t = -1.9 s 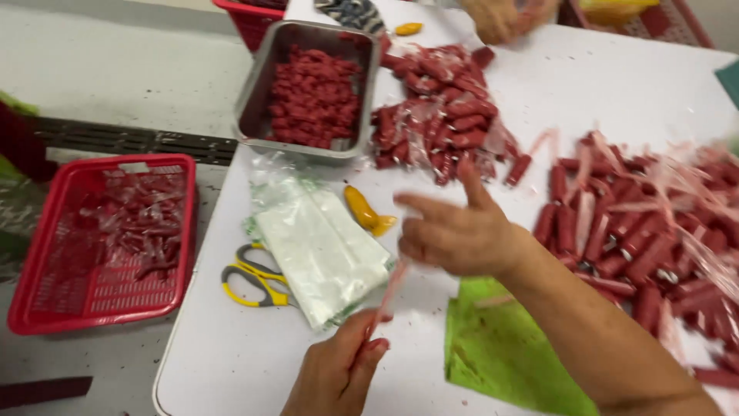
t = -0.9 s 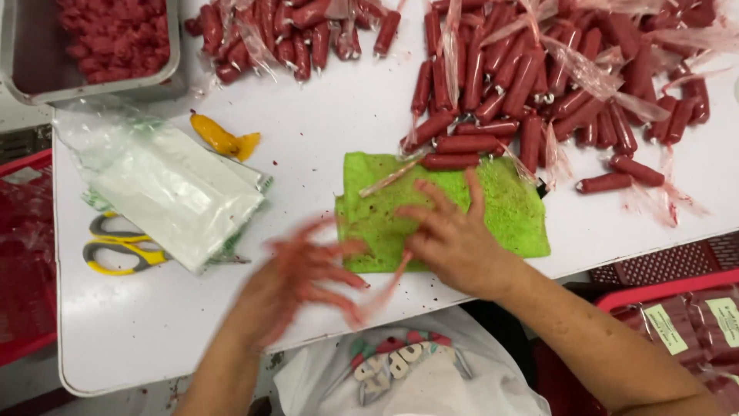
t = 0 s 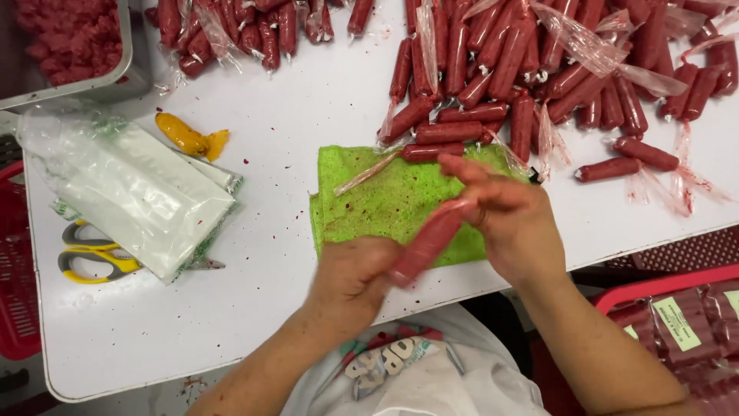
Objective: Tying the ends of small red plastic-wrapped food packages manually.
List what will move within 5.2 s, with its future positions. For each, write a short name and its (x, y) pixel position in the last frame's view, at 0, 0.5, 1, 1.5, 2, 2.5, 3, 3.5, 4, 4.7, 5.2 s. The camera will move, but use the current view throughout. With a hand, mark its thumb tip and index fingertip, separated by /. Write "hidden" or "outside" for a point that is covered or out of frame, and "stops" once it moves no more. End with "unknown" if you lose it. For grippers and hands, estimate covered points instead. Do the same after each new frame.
red plastic-wrapped sausage: (430, 243) (408, 261) (410, 208) (397, 210) (403, 187) (395, 196) hidden hidden hidden hidden hidden
red plastic-wrapped sausage: hidden hidden hidden hidden hidden hidden (316, 43) (383, 202) (364, 246) (213, 270) (124, 280)
left hand: (408, 264)/(414, 265) (392, 182)/(390, 185) (391, 234)/(401, 243) (425, 248)/(407, 228) (391, 193)/(397, 182) (345, 112)/(358, 112) (323, 63)/(313, 63) (390, 223)/(378, 189) (381, 259)/(377, 219) (255, 269)/(246, 217) (137, 261)/(140, 254)
right hand: (449, 216)/(448, 215) (430, 265)/(430, 270) (426, 225)/(422, 233) (416, 229)/(406, 216) (381, 196)/(399, 164) (384, 154)/(374, 178) (394, 164)/(382, 147) (415, 163)/(415, 127) (395, 228)/(389, 233) (216, 254)/(218, 243) outside

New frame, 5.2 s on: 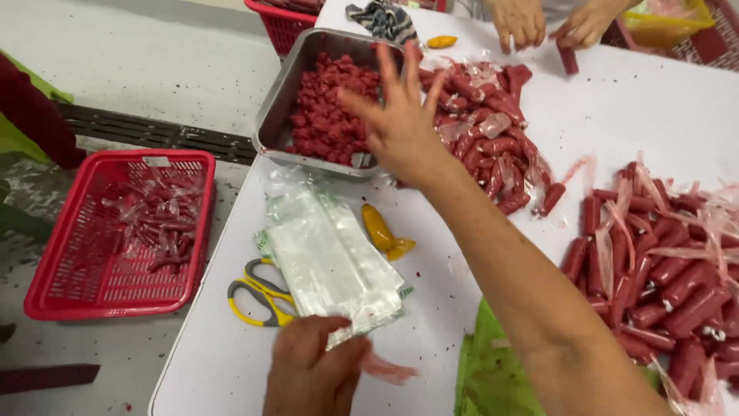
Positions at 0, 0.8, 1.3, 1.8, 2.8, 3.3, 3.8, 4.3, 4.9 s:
red plastic-wrapped sausage: (341, 361) outside outside outside outside (572, 409) (544, 409) hidden hidden
left hand: (359, 349)/(362, 342) outside outside outside (647, 399)/(668, 402) (583, 370)/(586, 370) (553, 393)/(562, 402) (567, 404)/(567, 405) outside/(566, 400)
right hand: (368, 117)/(331, 94) outside outside outside (562, 408)/(566, 405) (595, 410)/(589, 406) (595, 391)/(591, 382) outside outside

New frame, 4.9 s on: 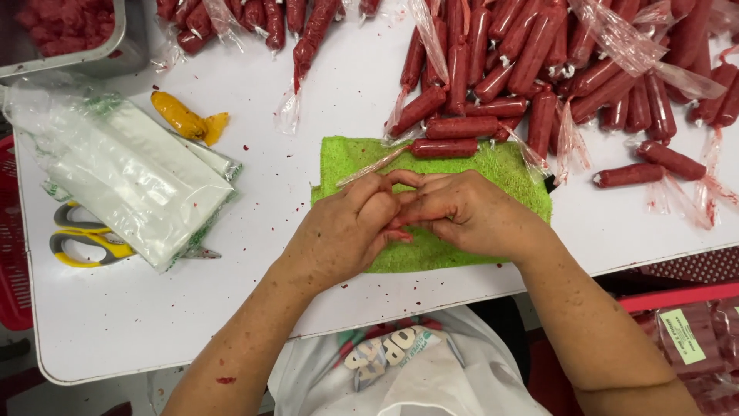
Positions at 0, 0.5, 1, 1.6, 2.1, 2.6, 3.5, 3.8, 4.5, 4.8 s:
red plastic-wrapped sausage: (314, 32) (314, 32) (314, 32) (316, 24) (376, 162) (349, 247) (230, 259) (222, 293) (313, 265) (355, 253)
left hand: (406, 226)/(390, 209) (371, 226)/(375, 194) (342, 154)/(341, 142) (297, 81)/(317, 71) (393, 158)/(406, 145) (372, 259)/(350, 268) (245, 259)/(255, 211) (239, 287)/(251, 281) (248, 281)/(261, 278) (351, 314)/(369, 327)
right hand: (408, 224)/(386, 223) (381, 214)/(399, 172) (372, 192)/(367, 184) (438, 164)/(437, 160) (404, 104)/(387, 69) (399, 243)/(361, 228) (251, 221)/(264, 217) outside (306, 254)/(311, 263) (366, 310)/(354, 299)

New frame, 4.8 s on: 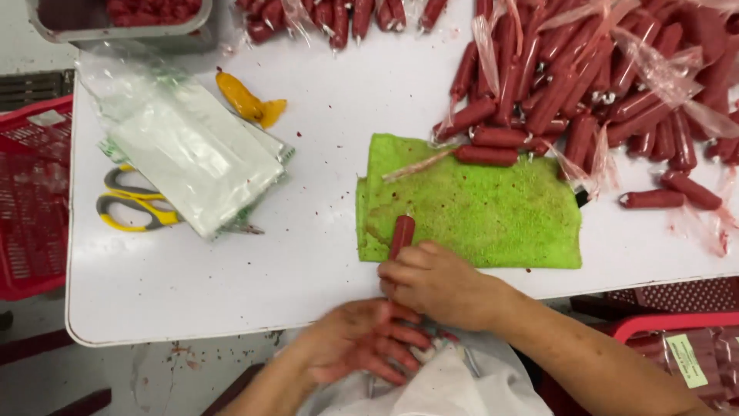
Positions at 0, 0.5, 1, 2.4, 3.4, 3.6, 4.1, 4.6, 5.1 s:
red plastic-wrapped sausage: (401, 237) (417, 241) hidden (528, 47) stops
red plastic-wrapped sausage: hidden hidden hidden (414, 196) (436, 234) (397, 233) (271, 231) (196, 213) (342, 253)
left hand: (390, 295)/(402, 312) (449, 244)/(453, 267) (448, 250)/(427, 224) (410, 219)/(403, 182) (447, 250)/(444, 230) (426, 266)/(424, 187) (310, 243)/(291, 170) (196, 207)/(189, 187) (332, 171)/(347, 175)
right hand: (402, 295)/(391, 283) (465, 237)/(464, 235) (445, 235)/(429, 240) (453, 145)/(424, 139) (483, 222)/(474, 228) (431, 237)/(426, 254) (284, 241)/(285, 233) outside (349, 200)/(353, 202)

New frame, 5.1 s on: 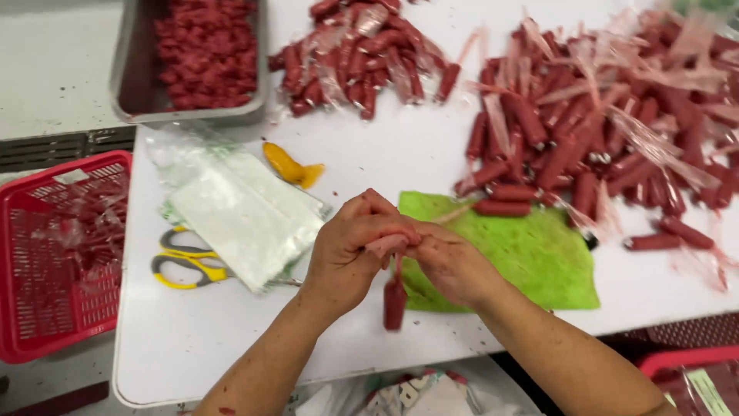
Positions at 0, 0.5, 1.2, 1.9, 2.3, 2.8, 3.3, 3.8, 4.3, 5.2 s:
red plastic-wrapped sausage: (394, 304) (424, 298) (459, 292) hidden hidden (549, 157) stops
red plastic-wrapped sausage: hidden hidden hidden hidden hidden (429, 58) (459, 250) (459, 277) (389, 302) (438, 291)
left hand: (398, 235)/(411, 237) (474, 326)/(483, 313) (498, 318)/(495, 335) (497, 304)/(468, 284) (485, 231)/(497, 236) (412, 75)/(401, 73) (464, 261)/(452, 243) (476, 291)/(457, 273) (414, 326)/(404, 252) (366, 252)/(380, 257)
right hand: (398, 255)/(400, 256) (524, 301)/(516, 311) (506, 298)/(507, 294) (482, 275)/(481, 261) (485, 253)/(475, 250) (527, 218)/(504, 193) (500, 199)/(479, 210) (502, 261)/(487, 266) (423, 276)/(407, 276) (410, 242)/(394, 258)

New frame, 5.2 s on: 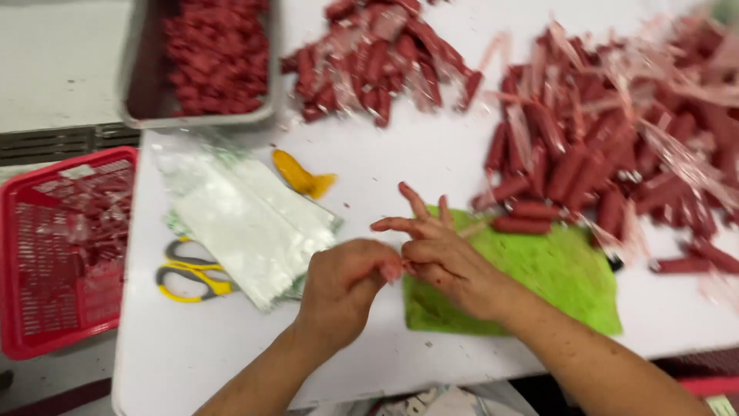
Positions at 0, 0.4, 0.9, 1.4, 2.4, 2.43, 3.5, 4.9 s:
red plastic-wrapped sausage: (448, 310) (465, 305) (504, 275) (489, 274) (626, 137) (626, 137) hidden hidden
red plastic-wrapped sausage: hidden hidden hidden hidden (469, 48) (476, 47) (468, 313) hidden
left hand: (377, 273)/(392, 279) (479, 385)/(488, 396) (518, 313)/(520, 326) (519, 311)/(493, 292) (461, 35)/(460, 52) (470, 35)/(470, 50) (411, 353)/(445, 370) (505, 318)/(492, 308)
right hand: (424, 268)/(404, 279) (480, 357)/(464, 354) (549, 305)/(532, 306) (506, 297)/(498, 288) (659, 128)/(662, 98) (646, 129)/(639, 102) (466, 353)/(462, 362) (510, 317)/(504, 312)

